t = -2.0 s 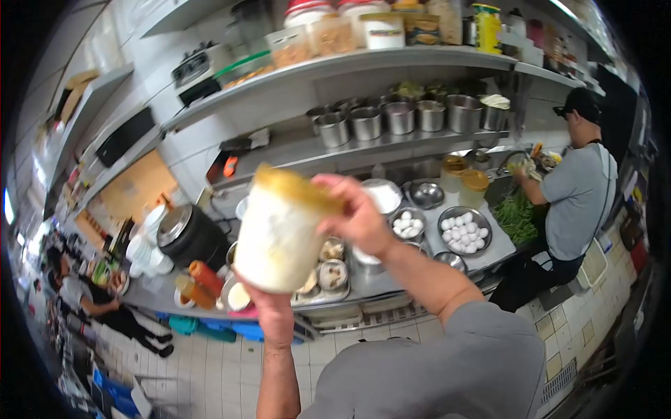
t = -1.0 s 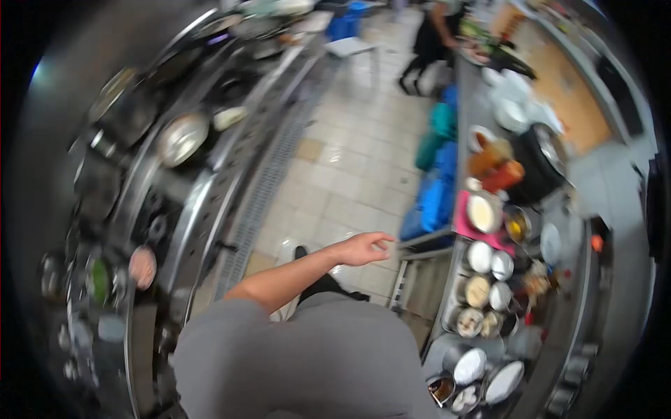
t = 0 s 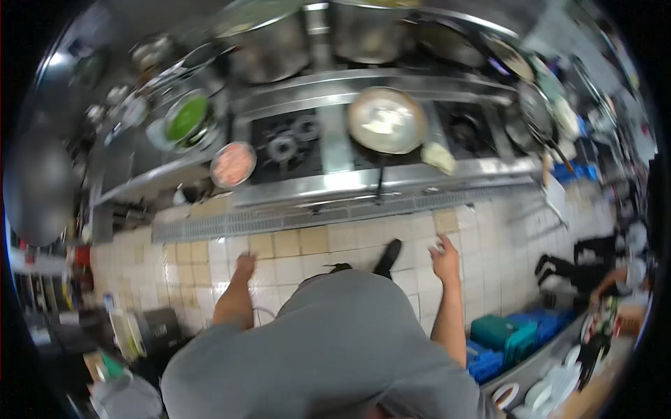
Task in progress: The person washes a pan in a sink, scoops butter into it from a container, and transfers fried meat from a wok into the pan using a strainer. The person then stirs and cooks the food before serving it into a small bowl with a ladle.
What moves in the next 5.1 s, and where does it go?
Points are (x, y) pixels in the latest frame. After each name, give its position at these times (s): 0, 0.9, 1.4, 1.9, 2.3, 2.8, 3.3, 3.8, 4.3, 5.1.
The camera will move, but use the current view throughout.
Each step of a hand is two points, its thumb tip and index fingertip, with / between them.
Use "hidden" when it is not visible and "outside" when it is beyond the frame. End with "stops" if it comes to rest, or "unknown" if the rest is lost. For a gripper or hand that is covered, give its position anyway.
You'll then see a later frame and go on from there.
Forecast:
pale yellow folded cloth: (439, 158) (467, 170) (448, 151) (445, 156) (445, 150) stops
mesh strainer with wooden handle: (536, 113) (536, 113) (536, 113) (539, 109) (557, 56) (533, 55) (539, 61) (536, 70) (535, 62) (527, 44)
left hand: (256, 253)/(255, 253) (321, 267)/(315, 264) (328, 257)/(330, 253) (439, 198)/(432, 195) (461, 161)/(450, 147) (455, 158)/(446, 150) stops
right hand: (432, 247)/(439, 233) (472, 168)/(472, 164) (475, 152)/(474, 143) (552, 167)/(548, 170) (578, 125)/(578, 123) (559, 107)/(559, 107) (558, 104)/(558, 105) (564, 108)/(564, 111) (561, 110)/(561, 112) (559, 103)/(558, 100)

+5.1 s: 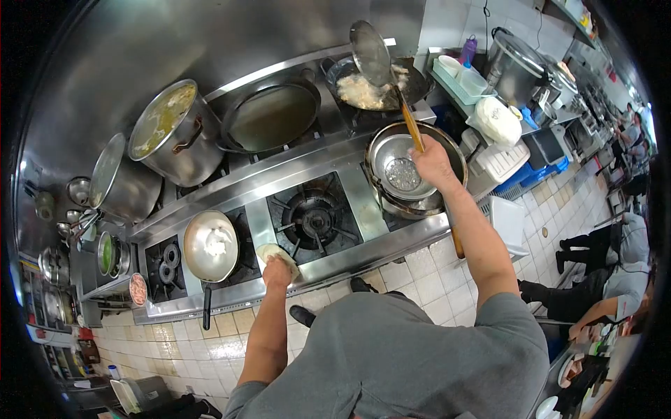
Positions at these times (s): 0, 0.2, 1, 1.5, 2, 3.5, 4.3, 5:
mesh strainer with wooden handle: (372, 57) (352, 61) (376, 67) (410, 59) (386, 74) (401, 57) (372, 74) (409, 54)
right hand: (412, 146)/(415, 140) (397, 149)/(401, 141) (416, 140)/(418, 135) (439, 126)/(443, 123) (410, 123)/(414, 129) (434, 132)/(440, 134) (413, 159)/(413, 159) (435, 127)/(441, 125)

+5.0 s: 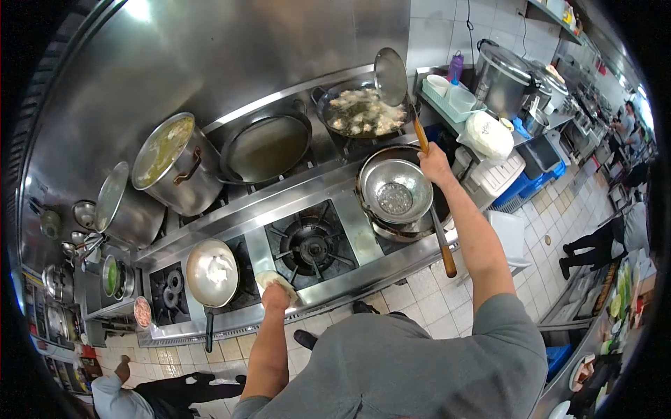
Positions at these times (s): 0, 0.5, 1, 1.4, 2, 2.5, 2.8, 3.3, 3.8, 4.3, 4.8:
mesh strainer with wooden handle: (391, 80) (400, 96) (396, 93) (360, 78) (363, 101) (383, 85) (395, 86) (402, 184) (398, 181) stops
left hand: (284, 288)/(275, 281) (285, 287)/(275, 281) (282, 285)/(276, 283) (284, 289)/(275, 282) (284, 289)/(275, 281) (282, 288)/(274, 282) (288, 290)/(278, 284) (290, 291)/(283, 289) (301, 304)/(296, 303) (395, 356)/(392, 348) (477, 366)/(474, 355)
right hand: (421, 150)/(427, 148) (422, 154)/(426, 159) (421, 160)/(425, 162) (398, 154)/(404, 150) (400, 167)/(405, 164) (420, 158)/(426, 158) (423, 162)/(427, 167) (410, 299)/(411, 297) (447, 380)/(443, 380) unknown

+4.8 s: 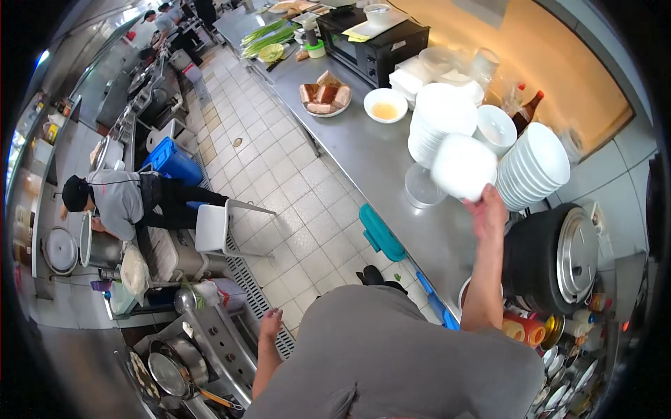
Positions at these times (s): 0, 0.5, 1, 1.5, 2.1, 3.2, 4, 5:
mesh strainer with wooden handle: (169, 375) (169, 375) (169, 375) (169, 375) (170, 374) (123, 356) (127, 358) (139, 379)
small square white bowl: (463, 167) (365, 156) (363, 159) (363, 159) (363, 159) hidden hidden hidden
left hand: (281, 309)/(277, 306) (289, 321)/(283, 318) (295, 355)/(295, 357) (301, 383)/(295, 381) outside (303, 402)/(308, 404) (301, 410)/(308, 411) (316, 407)/(324, 408)
right hand: (486, 181)/(479, 175) (372, 174)/(369, 170) (364, 142)/(365, 131) (275, 314)/(276, 311) (214, 408)/(223, 407) (124, 349)/(125, 345) (123, 355)/(124, 353) (137, 380)/(140, 381)

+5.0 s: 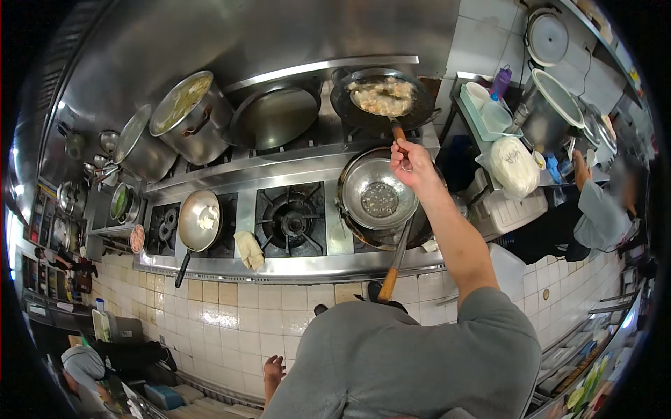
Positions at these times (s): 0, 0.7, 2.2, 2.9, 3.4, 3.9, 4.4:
mesh strainer with wooden handle: (382, 97) (392, 98) (388, 107) (384, 176) (376, 186) stops
left hand: (282, 355)/(276, 352) (282, 352)/(276, 348) (269, 334)/(267, 330) (273, 347)/(269, 344) (283, 357)/(275, 353) (283, 374)/(275, 371) (301, 337)/(292, 327)
right hand: (400, 136)/(398, 142) (430, 142)/(427, 147) (415, 180)/(414, 188) (441, 286)/(433, 276) (412, 267)/(412, 264) (414, 267)/(419, 266) (418, 267)/(422, 265)

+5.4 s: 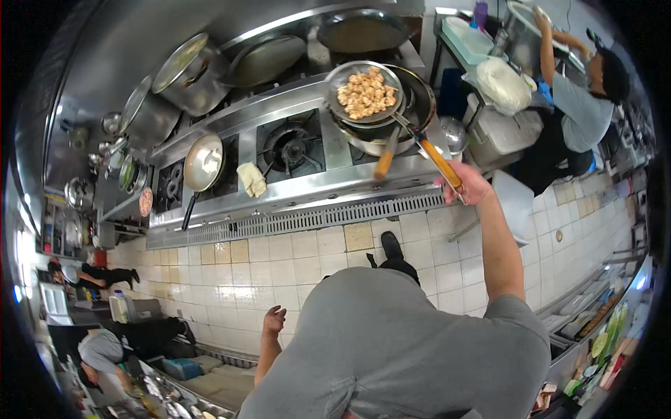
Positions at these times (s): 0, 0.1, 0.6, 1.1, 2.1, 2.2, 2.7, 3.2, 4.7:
mesh strainer with wooden handle: (366, 94) (365, 94) (360, 100) (357, 100) (182, 146) (185, 152) (186, 130) (257, 98) (221, 105)
left hand: (286, 308)/(281, 303) (283, 314)/(280, 309) (289, 365)/(288, 363) (269, 340)/(269, 332) (193, 292)/(194, 292) (185, 291)/(187, 291) (197, 295)/(198, 291) (159, 250)/(161, 248) (105, 177)/(106, 175)
right hand: (457, 151)/(439, 162) (428, 171)/(424, 172) (411, 181)/(410, 181) (413, 184)/(411, 185) (201, 217)/(204, 209) (205, 221)/(208, 211) (198, 204)/(201, 203) (263, 153)/(261, 161) (203, 264)/(205, 268)

